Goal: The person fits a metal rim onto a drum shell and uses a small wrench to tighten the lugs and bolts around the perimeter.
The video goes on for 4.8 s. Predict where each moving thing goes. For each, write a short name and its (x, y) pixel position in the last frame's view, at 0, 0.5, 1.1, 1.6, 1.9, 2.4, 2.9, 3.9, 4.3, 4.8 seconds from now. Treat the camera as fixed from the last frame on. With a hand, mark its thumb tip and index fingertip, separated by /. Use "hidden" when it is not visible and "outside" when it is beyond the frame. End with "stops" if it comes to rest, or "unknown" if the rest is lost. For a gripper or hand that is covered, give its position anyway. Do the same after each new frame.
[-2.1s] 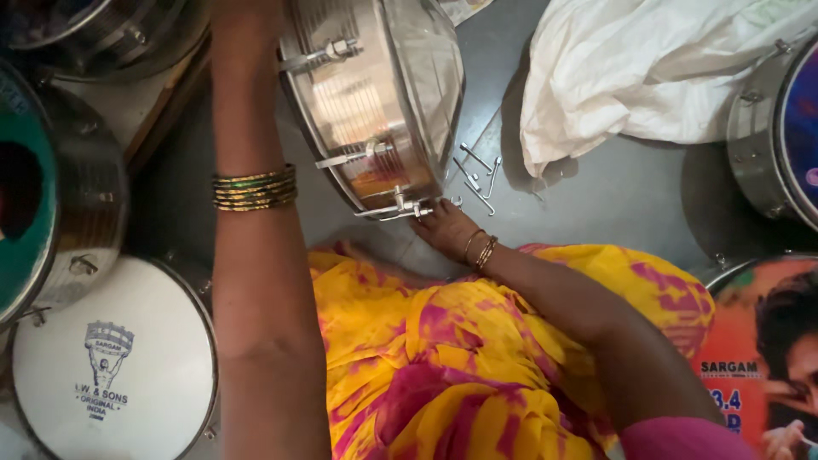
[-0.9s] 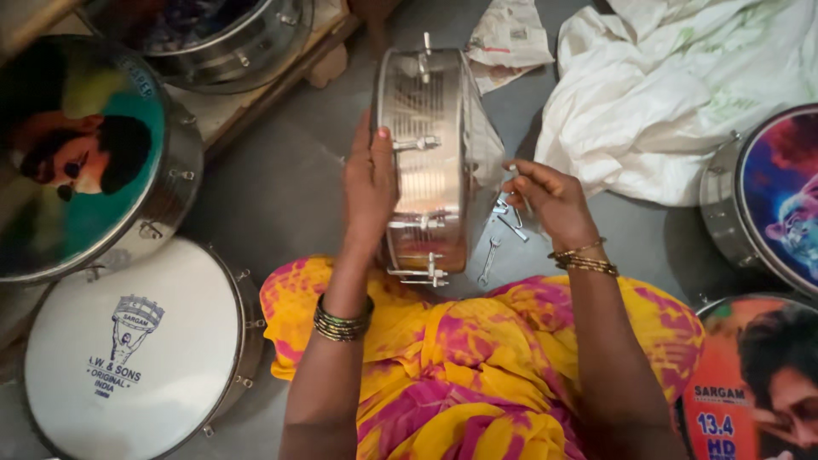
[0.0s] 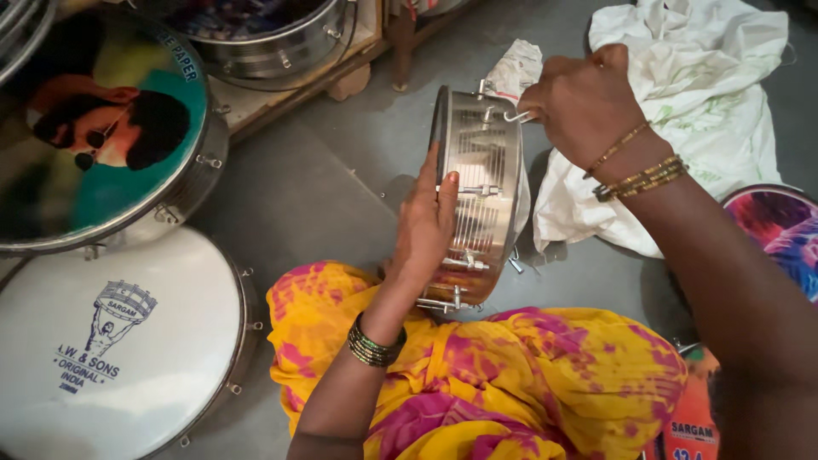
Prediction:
metal hook bolt: (519, 116) (498, 110) (488, 102) (488, 87) (489, 78) (509, 92) (499, 92) (535, 92) (539, 97) (540, 124)
left hand: (450, 176)/(435, 141) (454, 174)/(437, 138) (449, 174)/(433, 128) (452, 173)/(432, 127) (453, 173)/(431, 125) (453, 173)/(435, 124) (448, 174)/(429, 127) (458, 175)/(450, 133) (467, 181)/(458, 129) (468, 179)/(459, 129)
right hand: (540, 112)/(531, 119) (521, 89)/(509, 102) (506, 89)/(489, 90) (458, 81)/(441, 74) (504, 60)/(498, 55) (529, 62)/(520, 63) (526, 62)/(521, 53) (561, 82)/(568, 62) (560, 76)/(558, 65) (557, 137)/(566, 129)

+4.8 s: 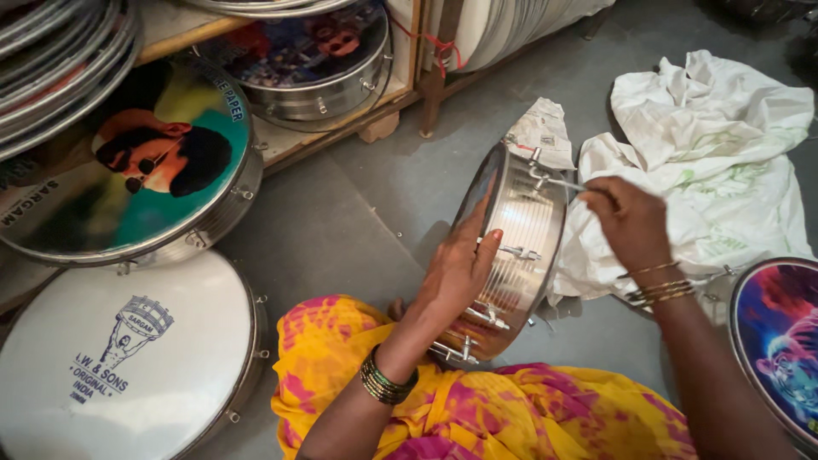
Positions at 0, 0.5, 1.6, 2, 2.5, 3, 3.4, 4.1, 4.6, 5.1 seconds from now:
steel drum shell with rim: (509, 249) (516, 256) (529, 264) (520, 264) (514, 260) (513, 260) (507, 259) stops
metal hook bolt: (565, 184) (569, 197) (556, 179) (542, 189) (539, 191) (535, 189) (530, 191) (530, 190) (524, 186) (529, 197)
left hand: (495, 232)/(489, 185) (521, 243)/(515, 187) (538, 178)/(537, 134) (518, 185)/(522, 164) (506, 200)/(506, 166) (503, 192)/(504, 165) (499, 197)/(502, 163) (497, 196)/(500, 166) (490, 192)/(491, 163) (489, 209)/(493, 174)
right hand: (581, 196)/(590, 188) (575, 203)/(583, 192) (579, 205)/(598, 182) (560, 207)/(577, 181) (558, 208)/(566, 188) (511, 290)/(530, 261) (494, 273)/(510, 264) (513, 282)/(526, 270) (515, 275)/(522, 262) (560, 246)/(569, 223)

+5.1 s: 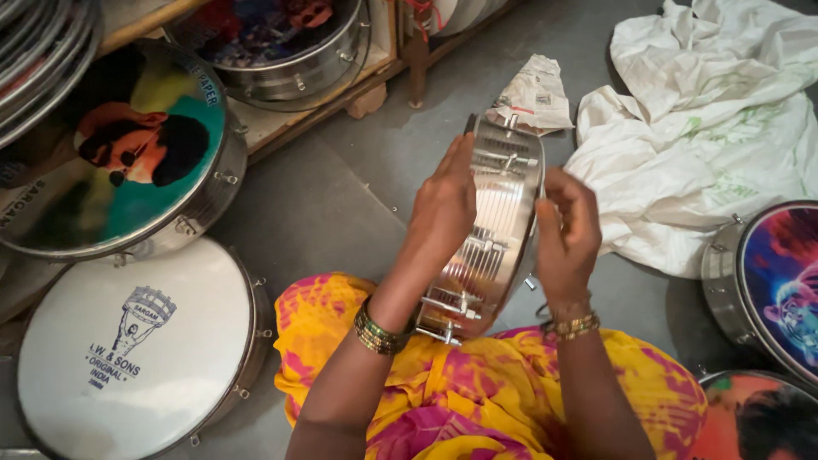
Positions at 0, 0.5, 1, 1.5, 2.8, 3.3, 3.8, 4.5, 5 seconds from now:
metal hook bolt: (505, 157) (496, 177) (508, 183) (503, 178) (507, 182) stops
left hand: (465, 174)/(465, 138) (477, 196)/(455, 163) (485, 200)/(470, 163) (478, 194)/(464, 156) (481, 204)/(466, 165) stops
right hand: (539, 206)/(547, 180) (533, 194)/(539, 180) (550, 191)/(551, 184) (570, 200)/(554, 173) (572, 205)/(540, 179) (535, 195)/(538, 188) (542, 193)/(543, 182) (531, 200)/(540, 186) (522, 201)/(533, 187)

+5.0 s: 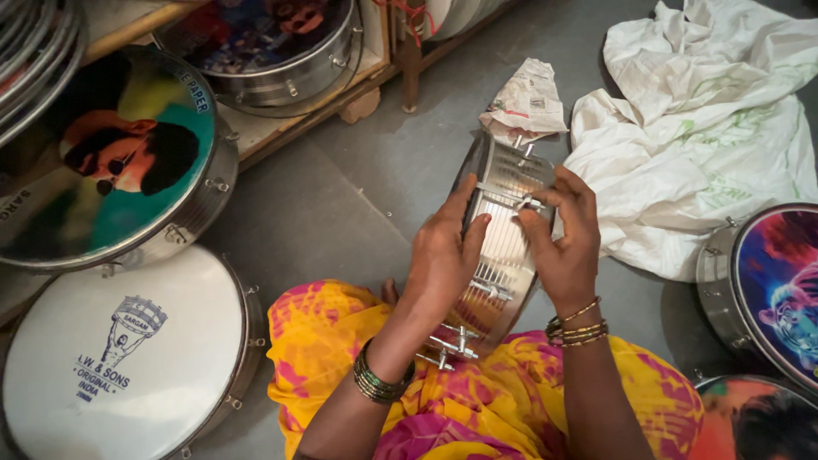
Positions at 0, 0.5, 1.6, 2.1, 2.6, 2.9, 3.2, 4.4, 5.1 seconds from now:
steel drum shell with rim: (496, 243) (495, 244) (491, 240) (490, 243) (506, 244) (480, 242) (472, 243) (466, 216) (482, 226)
metal hook bolt: (509, 194) (508, 195) (489, 181) (489, 182) (480, 313) (466, 309) (467, 305) (457, 239) (482, 248)
left hand: (483, 216)/(468, 176) (485, 217)/(469, 176) (467, 201)/(452, 164) (466, 206)/(450, 169) (479, 240)/(456, 192) (455, 246)/(426, 207) (450, 244)/(424, 205) (442, 180)/(422, 149) (474, 186)/(449, 147)
right hand: (524, 212)/(535, 196) (526, 210)/(537, 194) (555, 207)/(541, 192) (489, 251)/(454, 253) (519, 222)/(490, 214) (494, 219)/(469, 216) (498, 225)/(478, 223) (496, 270)/(497, 261) (563, 221)/(568, 221)

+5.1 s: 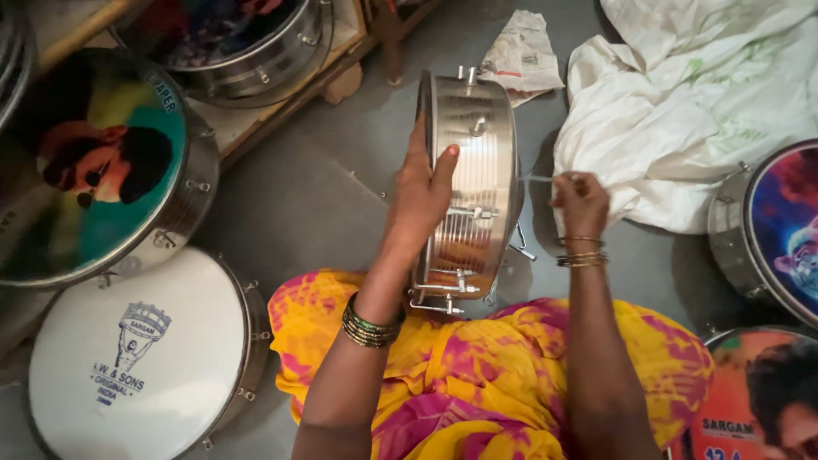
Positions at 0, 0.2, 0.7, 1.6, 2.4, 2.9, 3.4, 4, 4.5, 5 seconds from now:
steel drum shell with rim: (467, 189) (472, 187) (459, 195) (460, 192) (457, 195) (450, 196) (458, 187) (468, 184) (470, 189) (475, 203)
metal hook bolt: (468, 212) (484, 216) (487, 228) (492, 228) (491, 230) (483, 232) (458, 224) (464, 207) (471, 213) (478, 248)
metal hook bolt: (543, 179) (610, 110) (468, 116) (456, 145) (457, 151) (462, 134) (446, 130) (453, 113) (461, 120) (473, 152)
left hand: (453, 147)/(424, 108) (468, 153)/(437, 111) (474, 164)/(436, 123) (482, 159)/(448, 123) (481, 161)/(446, 126) (479, 166)/(427, 111) (446, 162)/(409, 112) (450, 145)/(408, 96) (452, 155)/(417, 117) (463, 184)/(429, 137)
right hand: (558, 178)/(564, 177) (642, 101)/(642, 99) (452, 99)/(446, 64) (454, 135)/(438, 115) (463, 137)/(452, 118) (474, 141)/(475, 118) (544, 122)/(550, 104) (510, 234)/(514, 225) (522, 216)/(523, 213) (540, 170)/(543, 153)

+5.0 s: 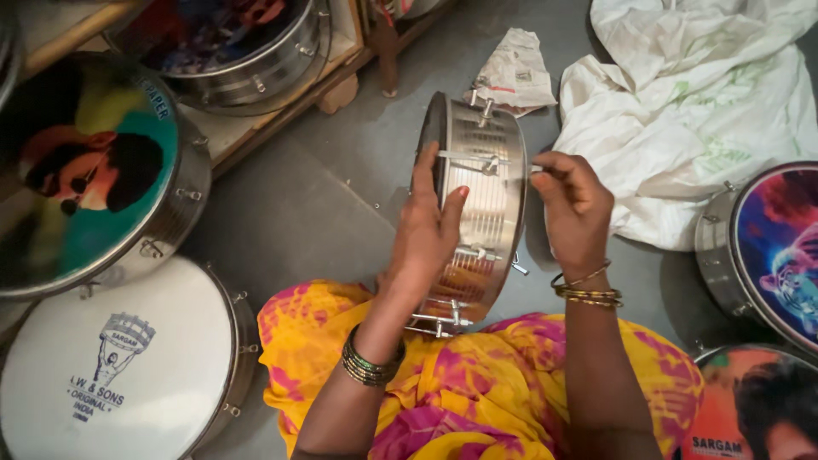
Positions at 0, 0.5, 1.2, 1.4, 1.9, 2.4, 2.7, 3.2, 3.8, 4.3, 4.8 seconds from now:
steel drum shell with rim: (472, 208) (452, 213) (449, 215) (447, 215) (444, 218) (444, 221) (444, 217) stops
metal hook bolt: (474, 253) (468, 264) (465, 272) (465, 271) (461, 277) stops
metal hook bolt: (470, 157) (455, 167) (453, 175) (450, 175) (445, 181) (444, 183) (446, 182) (447, 181) (453, 181) stops
small metal sleeve nut: (536, 167) (500, 171) (496, 178) (496, 179) (491, 185) (492, 185) (484, 188) (488, 186) stops
left hand: (461, 189)/(427, 142) (450, 201)/(413, 154) (447, 206)/(411, 159) (446, 205)/(408, 160) (442, 213)/(405, 169) (440, 213)/(402, 168) (441, 213)/(405, 169) (440, 213)/(406, 169) (448, 215)/(412, 168) stops
right hand: (537, 176)/(539, 159) (508, 178)/(510, 164) (507, 177)/(508, 171) (510, 176)/(504, 171) (504, 178)/(498, 176) (515, 187)/(500, 176) (541, 211)/(502, 177) (545, 212)/(504, 175) (554, 213)/(505, 179) (557, 213)/(507, 179) (502, 194)/(503, 182)

